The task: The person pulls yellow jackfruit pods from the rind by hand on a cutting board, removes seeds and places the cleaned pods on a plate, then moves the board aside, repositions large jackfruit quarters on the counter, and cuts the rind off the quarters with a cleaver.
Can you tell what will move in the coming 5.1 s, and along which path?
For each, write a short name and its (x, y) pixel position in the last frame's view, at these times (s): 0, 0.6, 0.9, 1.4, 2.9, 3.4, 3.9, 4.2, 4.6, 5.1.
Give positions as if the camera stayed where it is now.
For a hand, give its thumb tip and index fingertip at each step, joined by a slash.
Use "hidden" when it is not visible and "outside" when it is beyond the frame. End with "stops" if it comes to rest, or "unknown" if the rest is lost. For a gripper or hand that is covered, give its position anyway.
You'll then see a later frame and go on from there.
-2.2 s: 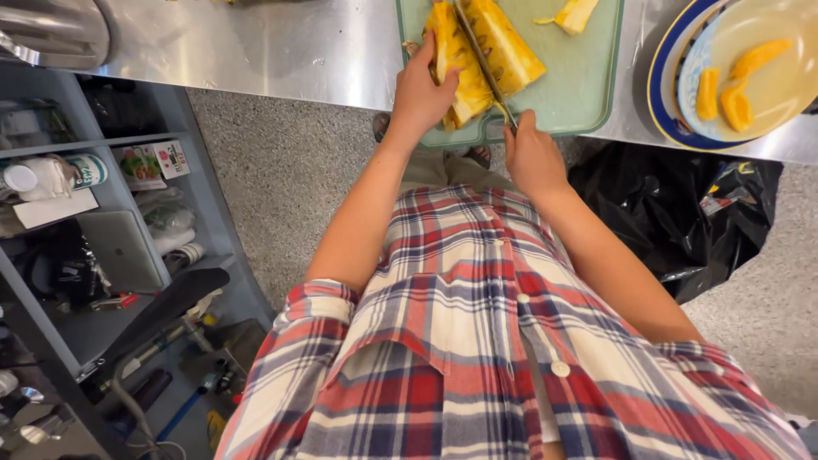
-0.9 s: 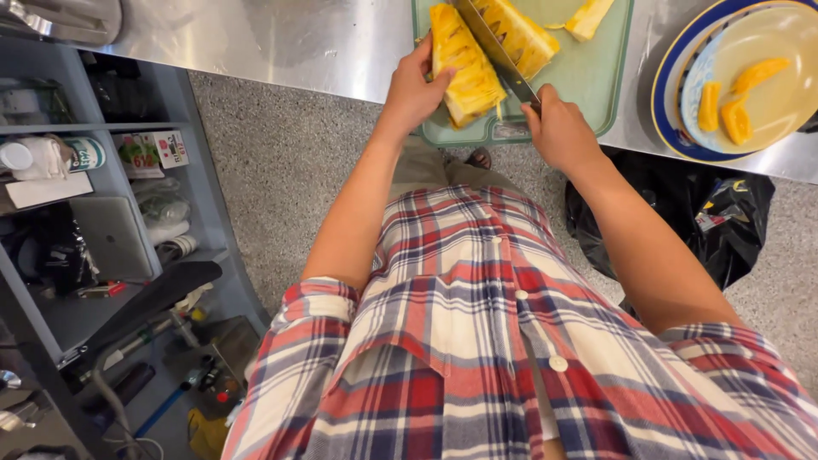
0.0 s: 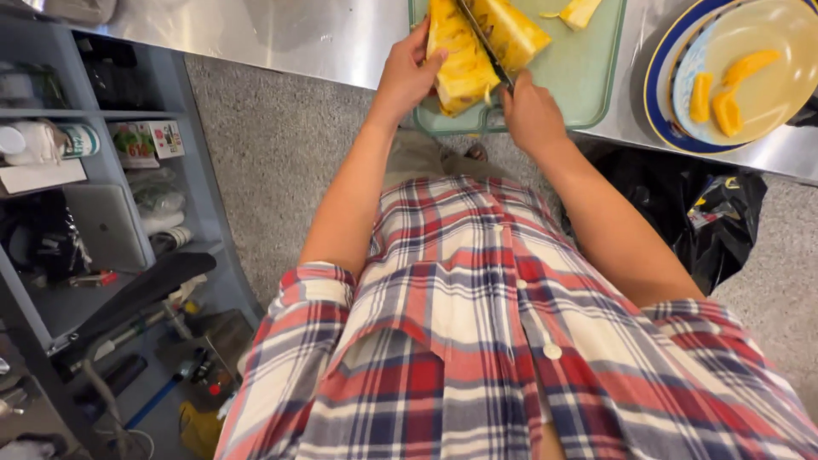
cleaver with wooden handle: (486, 47) (490, 50) (485, 52) (502, 55) (462, 81) stops
larger jackfruit wedge: (459, 57) (465, 60) (466, 66) (431, 69) outside stops
smaller jackfruit wedge: (511, 32) (511, 32) (511, 32) (511, 32) outside (447, 7) stops
pale jackfruit core strip: (579, 13) (579, 13) (579, 13) (579, 13) hidden hidden hidden (703, 228) (708, 217) hidden
left hand: (445, 61)/(436, 21) (464, 62)/(435, 18) (469, 81)/(430, 21) (428, 97)/(415, 45) (515, 45)/outside (524, 54)/(544, 1) (539, 37)/(553, 22) (567, 111)/(573, 109) (585, 127)/(634, 140) (386, 137)/(382, 112)
right hand: (504, 96)/(521, 90) (520, 103)/(539, 101) (509, 98)/(526, 96) (529, 102)/(545, 100) unknown

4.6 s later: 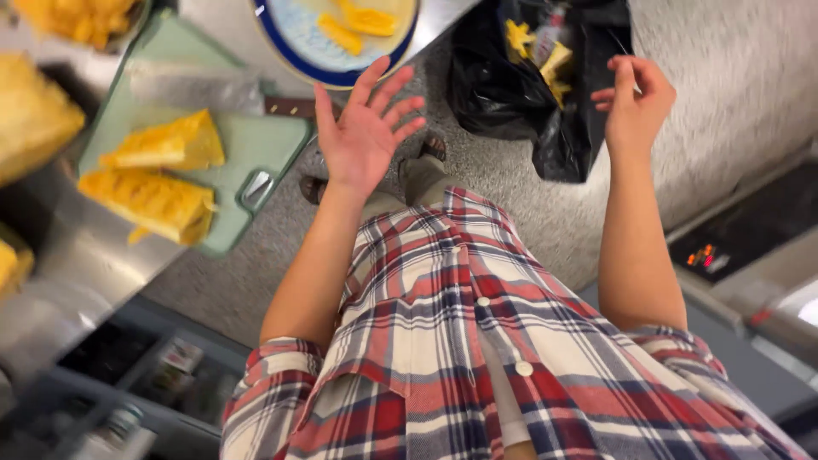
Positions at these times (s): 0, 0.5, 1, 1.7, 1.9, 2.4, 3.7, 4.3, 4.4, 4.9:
cleaver with wooden handle: (220, 92) (220, 92) (220, 92) (220, 92) (220, 92) (220, 92) (220, 92) (220, 92) (220, 92) (192, 123)
larger jackfruit wedge: (150, 203) (150, 203) (128, 218) (123, 216) (108, 240) (73, 301) (53, 346) (59, 322) (61, 304) (81, 208)
smaller jackfruit wedge: (169, 144) (169, 144) (169, 144) (169, 144) (169, 144) (184, 144) (135, 219) (19, 266) stops
left hand: (321, 83)/(386, 58) (199, 202)/(179, 184) (189, 217)/(166, 206) (161, 204)/(173, 191) (140, 215)/(171, 184) (77, 310)/(82, 267) (68, 354)/(70, 314) (78, 322)/(85, 290) (85, 298)/(82, 271) (157, 179)/(87, 171)
right hand: (625, 61)/(614, 63) (339, 156)/(327, 140) (195, 216)/(177, 176) (200, 208)/(172, 184) (180, 233)/(150, 208) (231, 162)/(181, 123) (174, 224)/(113, 178) (105, 211)/(76, 190) (183, 187)/(156, 163) (278, 165)/(253, 133)

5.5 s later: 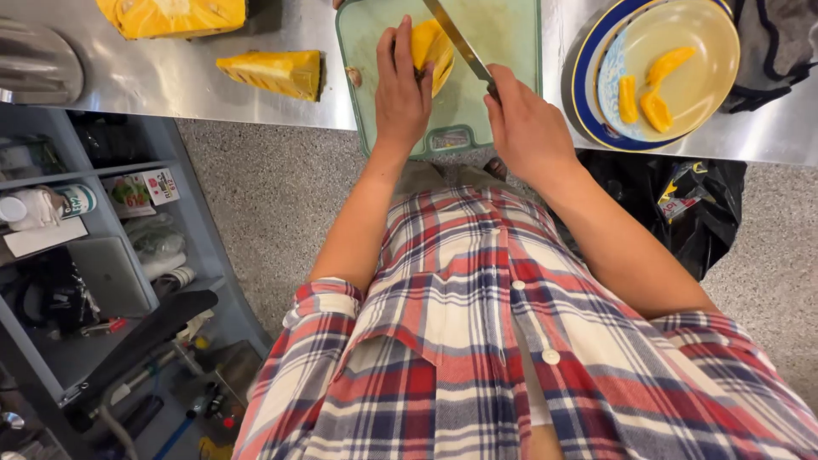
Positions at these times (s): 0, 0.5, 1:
right hand: (488, 103)/(492, 74) (484, 120)/(488, 95) (473, 103)/(479, 85)

